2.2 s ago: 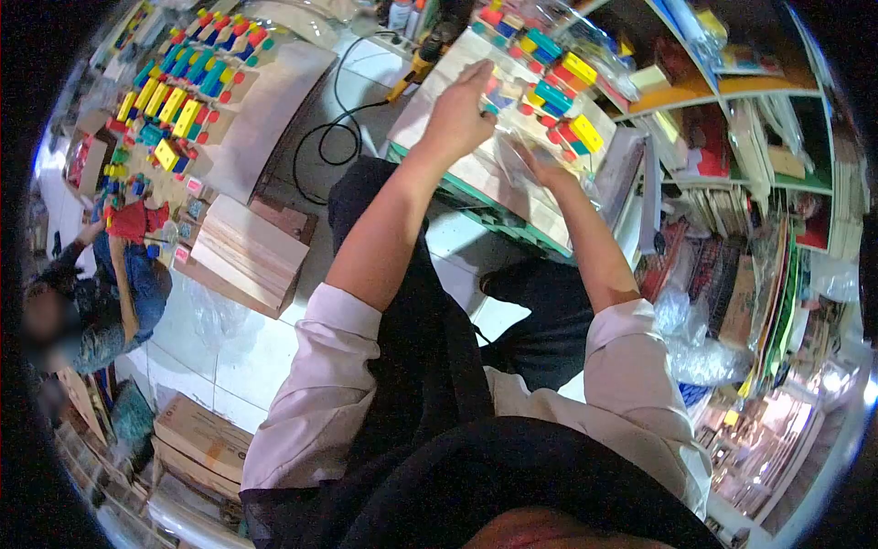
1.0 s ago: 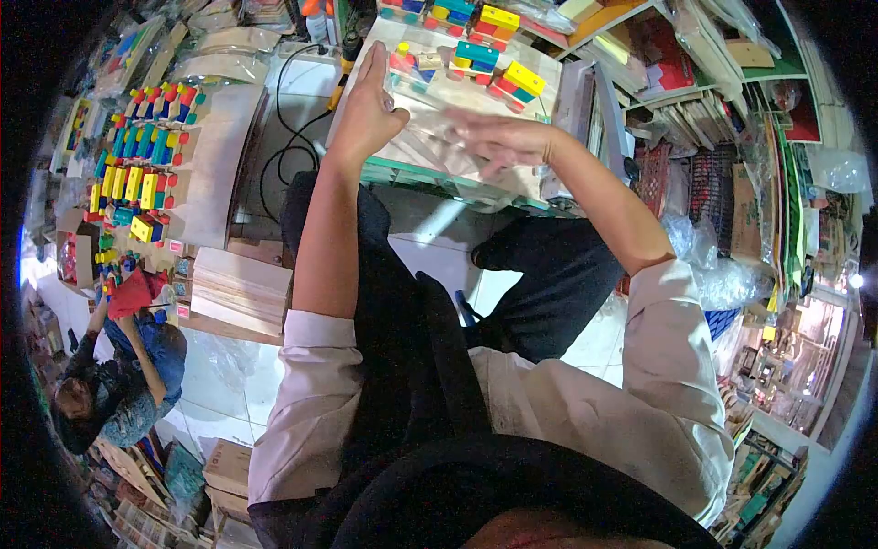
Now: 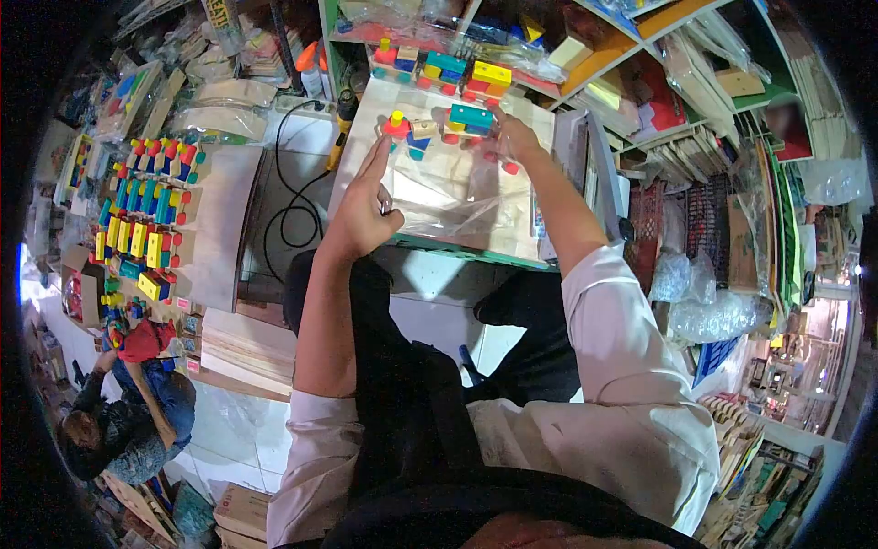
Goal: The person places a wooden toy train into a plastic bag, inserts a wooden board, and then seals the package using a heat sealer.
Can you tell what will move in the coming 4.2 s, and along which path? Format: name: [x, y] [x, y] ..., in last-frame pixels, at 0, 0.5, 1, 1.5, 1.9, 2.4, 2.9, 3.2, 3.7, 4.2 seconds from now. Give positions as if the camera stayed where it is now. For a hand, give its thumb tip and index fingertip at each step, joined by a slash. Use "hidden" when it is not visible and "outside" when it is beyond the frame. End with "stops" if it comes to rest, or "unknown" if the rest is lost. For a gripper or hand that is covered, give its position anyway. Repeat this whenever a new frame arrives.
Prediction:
yellow-roofed toy train car: [503, 140] [547, 124] [465, 202] [485, 192] [492, 194] [482, 197] [491, 198] stops
teal-roofed toy train car: [469, 124] [469, 124] [469, 124] [469, 124] [469, 124] [469, 124] [469, 124] [463, 122] [489, 145] [433, 186]
clear plastic bag: [450, 195] [457, 195] [441, 206] [446, 205] [448, 206] [444, 205] [442, 198] [442, 194] [448, 207] [452, 220]
left hand: [391, 214]/[386, 140] [399, 206]/[391, 126] [391, 215]/[382, 134] [390, 204]/[381, 125] [387, 197]/[374, 123] [378, 192]/[362, 115] [378, 199]/[400, 155] [380, 198]/[399, 147] [388, 197]/[397, 138] [395, 203]/[400, 141]
right hand: [484, 147]/[492, 106] [536, 135]/[550, 104] [467, 215]/[459, 185] [510, 205]/[497, 176] [529, 206]/[515, 195] [494, 196]/[476, 189] [477, 111]/[466, 92] [471, 138]/[468, 107] [496, 168]/[489, 127] [445, 202]/[439, 170]

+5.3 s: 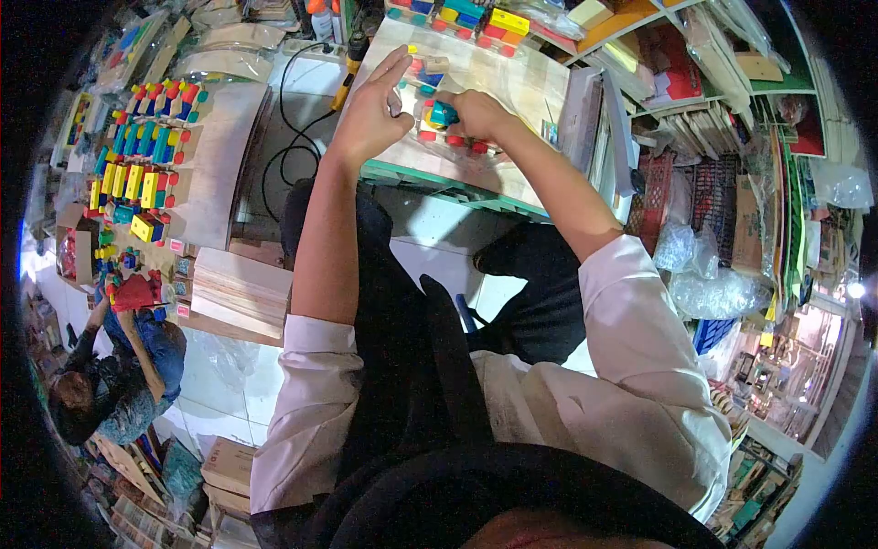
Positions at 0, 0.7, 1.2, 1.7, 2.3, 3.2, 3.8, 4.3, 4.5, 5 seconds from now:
teal-roofed toy train car: [440, 119] [443, 115] [450, 121] [450, 121] [450, 121] [450, 121] [450, 121] [450, 121] [414, 114] [426, 119]
toy locomotive with yellow chimney: [427, 71] [427, 71] [427, 71] [421, 38] [413, 95] [368, 100] [361, 97] [397, 103] [394, 98] [407, 98]
clear plastic bag: [457, 143] [454, 141] [448, 130] [442, 127] [448, 142] [385, 127] [404, 123] [422, 132] [441, 141] [441, 141]
left hand: [401, 117]/[415, 56] [396, 114]/[405, 51] [385, 122]/[395, 58] [380, 121]/[387, 55] [392, 120]/[398, 52] [330, 70]/[319, 40] [335, 69]/[350, 95] [393, 74]/[397, 56] [389, 100]/[399, 80] [392, 92]/[393, 90]
right hand: [450, 134]/[438, 103] [450, 124]/[440, 97] [421, 24]/[420, 12] [420, 53]/[431, 30] [398, 110]/[411, 92] [380, 110]/[376, 95] [373, 113]/[375, 80] [417, 115]/[413, 94] [424, 114]/[418, 98] [431, 118]/[425, 103]

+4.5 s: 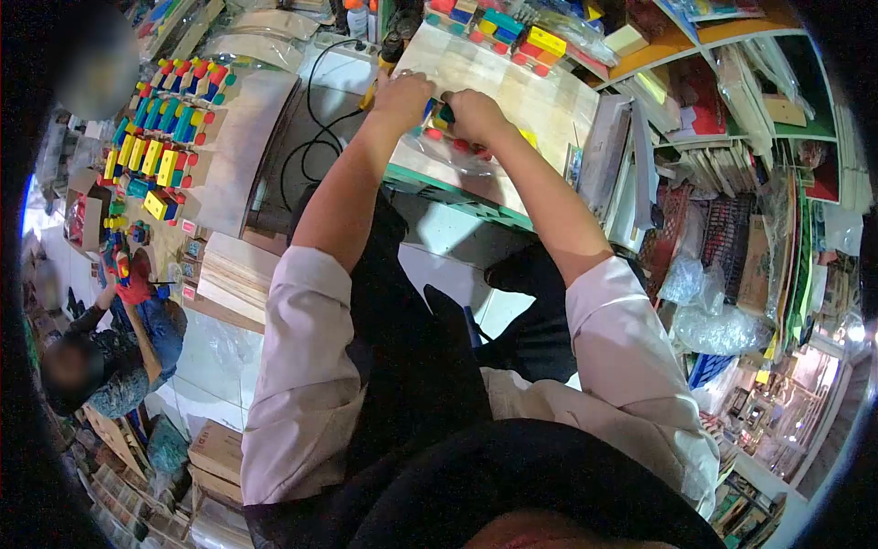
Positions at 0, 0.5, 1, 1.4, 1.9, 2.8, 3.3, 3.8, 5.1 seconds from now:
yellow-roofed toy train car: [527, 139] [527, 139] [527, 139] [527, 139] [527, 139] [527, 139] [527, 139] [527, 139] [579, 71]
teal-roofed toy train car: [447, 126] [458, 132] [463, 129] [465, 130] [466, 139] [509, 132] [569, 46] [506, 89] [514, 96]
toy locomotive with yellow chimney: [428, 107] [440, 109] [442, 106] [443, 109] [444, 112] [478, 88] outside [471, 63] [470, 66]
clear plastic bag: [464, 152] [464, 152] [464, 152] [464, 152] [477, 157] [482, 128] [483, 127] [472, 119] [490, 137]
left hand: [422, 108]/[434, 90] [426, 100]/[427, 98] [433, 100]/[433, 98] [441, 107]/[439, 101] [430, 101]/[447, 86] [414, 67]/[424, 58] [432, 109]/[461, 99] [416, 102]/[450, 79] [417, 97]/[448, 70]
right hand: [455, 126]/[451, 109] [461, 131]/[457, 115] [470, 131]/[467, 112] [471, 135]/[468, 115] [443, 137]/[455, 99] [484, 105]/[501, 76] outside [476, 78]/[494, 55] [576, 85]/[581, 54]

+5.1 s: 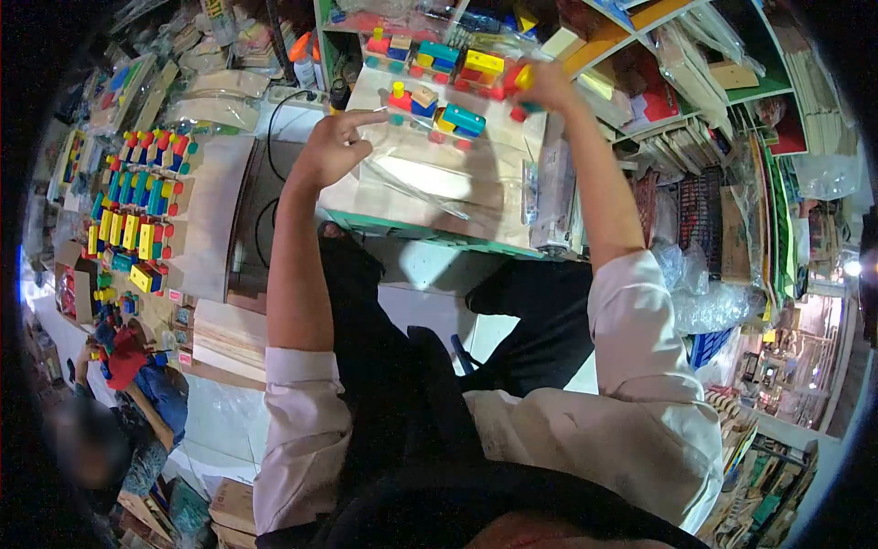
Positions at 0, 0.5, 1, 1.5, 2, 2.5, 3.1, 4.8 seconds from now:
yellow-roofed toy train car: [520, 86] [506, 117] stops
clear plastic bag: [428, 181] [433, 172] [443, 271] [424, 278] [428, 285] [437, 290] stops
grey heat sealer with black knob: [554, 185] [554, 185] [554, 185] [554, 185] [569, 176] [573, 170] [575, 168] [584, 167]
clear plastic film from roll: hidden hidden hidden hidden hidden [595, 207] [595, 207] [537, 151]
left hand: [359, 150]/[385, 118] [348, 134]/[365, 108] [379, 265]/[396, 242] [393, 284]/[399, 260] [423, 268]/[429, 249] [536, 258]/[544, 240] [532, 230]/[535, 214] [538, 113]/[531, 111]
right hand: [515, 102]/[517, 70] [497, 121]/[510, 81] [552, 290]/[545, 277] [506, 290]/[508, 286] [581, 241]/[592, 217] [579, 212]/[582, 204] [569, 207]/[572, 208] [566, 178]/[571, 171]

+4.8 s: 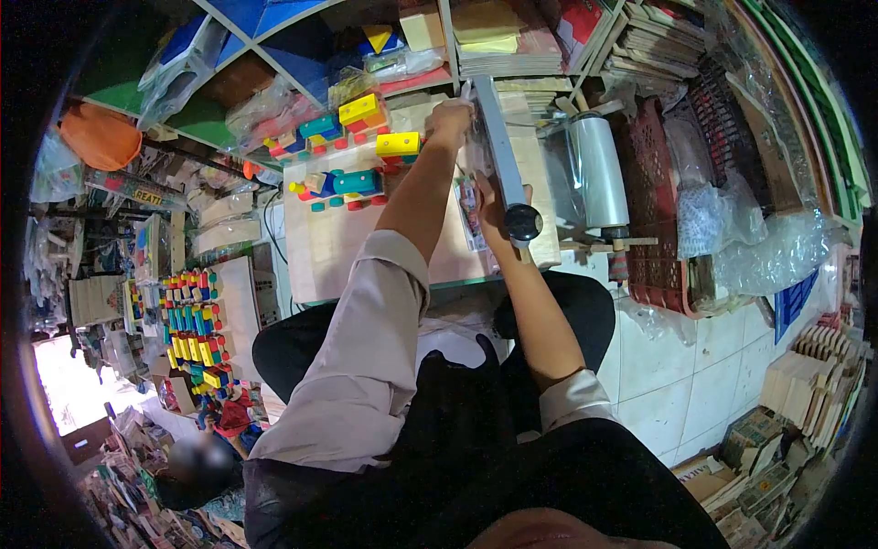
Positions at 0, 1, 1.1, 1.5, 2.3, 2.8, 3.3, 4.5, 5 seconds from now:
yellow-roofed toy train car: [398, 150] [398, 150] [398, 150] [413, 159] [407, 180] [407, 180] [399, 181] [409, 176] [409, 176]
toy locomotive with yellow chimney: [314, 188] [314, 188] [314, 188] [314, 188] [314, 188] [314, 188] [314, 188] [317, 205] [322, 207]
clear plastic film from roll: [476, 154] [465, 150] [463, 163] [473, 190] [468, 190] [456, 210] [466, 195] hidden hidden
left hand: [466, 108]/[462, 110] [436, 115]/[444, 95] [418, 118]/[417, 92] [404, 170]/[411, 135] [370, 204]/[359, 155] [347, 207]/[337, 163] [355, 194]/[358, 170] [306, 204]/[313, 184] [315, 203]/[321, 188]
right hand: [483, 185]/[485, 173] [480, 196]/[479, 191] [470, 216]/[471, 213] [485, 246]/[487, 243] [463, 255]/[466, 252] [432, 298]/[436, 289] [413, 185]/[397, 160] [375, 195]/[361, 175] [369, 194]/[354, 176]

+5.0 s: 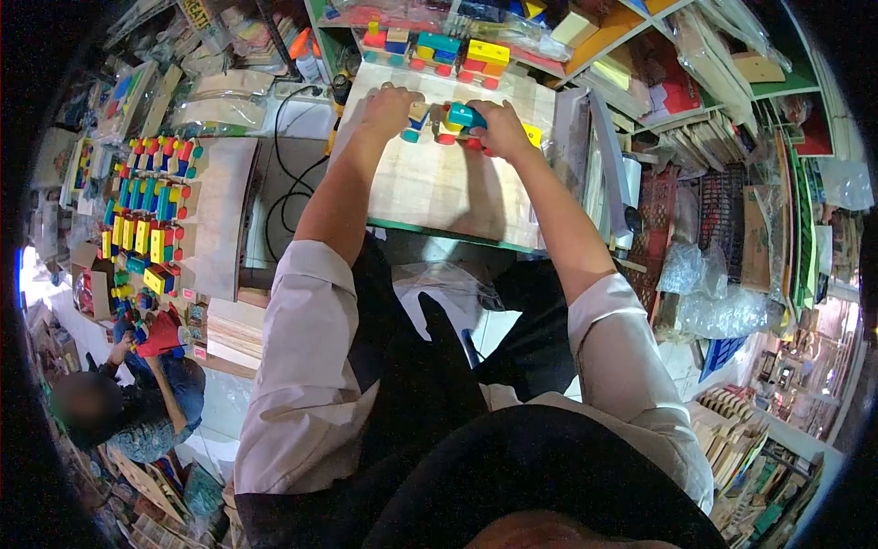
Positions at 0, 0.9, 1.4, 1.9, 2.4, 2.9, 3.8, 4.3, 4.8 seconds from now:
yellow-roofed toy train car: [531, 136] [507, 137] [505, 138] [514, 142] [534, 153] stops
toy locomotive with yellow chimney: [409, 118] [385, 112] [385, 112] [412, 119] [414, 124] [408, 118] stops
clear plastic film from roll: hidden hidden hidden hidden hidden [548, 190] [501, 156] [444, 162] [462, 166]
left hand: [406, 111]/[419, 100] [440, 136]/[459, 97] [450, 135]/[466, 113] [408, 123]/[421, 104] [413, 127]/[425, 102] [505, 201]/[489, 186] [440, 91]/[445, 71] [365, 96]/[373, 85] [356, 97]/[368, 81]
right hand: [474, 131]/[468, 107] [508, 153]/[510, 123] [506, 151]/[504, 123] [512, 158]/[517, 125] [488, 145]/[487, 121] [537, 244]/[537, 230] [448, 177]/[450, 177] [413, 241]/[412, 230] [501, 270]/[502, 258]

